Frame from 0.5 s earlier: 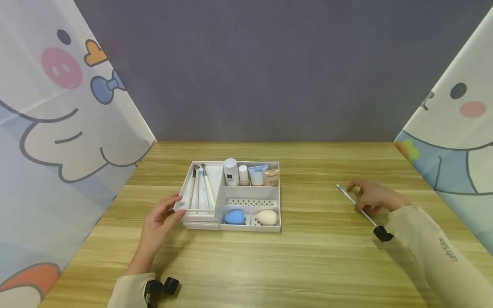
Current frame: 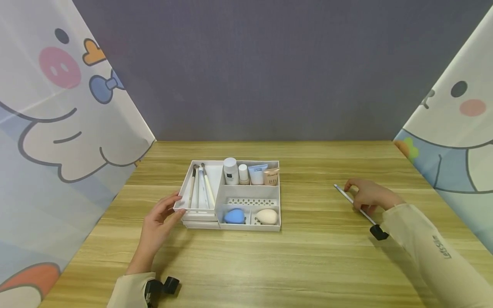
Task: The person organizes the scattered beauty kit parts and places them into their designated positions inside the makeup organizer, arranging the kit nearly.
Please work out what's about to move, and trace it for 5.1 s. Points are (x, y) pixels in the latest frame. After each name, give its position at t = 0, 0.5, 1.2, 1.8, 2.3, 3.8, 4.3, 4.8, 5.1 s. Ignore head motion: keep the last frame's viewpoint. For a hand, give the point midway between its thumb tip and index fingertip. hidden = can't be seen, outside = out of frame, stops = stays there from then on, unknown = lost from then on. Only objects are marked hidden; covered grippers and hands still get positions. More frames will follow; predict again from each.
white makeup brush with pale blue tip: (354, 204) (355, 203) (354, 200) (344, 194) (335, 187) (294, 177) (279, 172) (256, 172) (241, 175)
right hand: (356, 204) (356, 204) (354, 201) (345, 190) (338, 183) (294, 173) (278, 168) (254, 167) (238, 170)

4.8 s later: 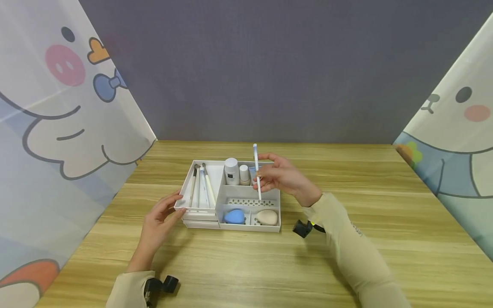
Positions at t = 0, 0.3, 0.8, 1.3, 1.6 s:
white makeup brush with pale blue tip: (257, 173) (243, 175) (220, 179) (206, 179) (203, 180)
right hand: (255, 167) (239, 171) (215, 174) (201, 175) (197, 175)

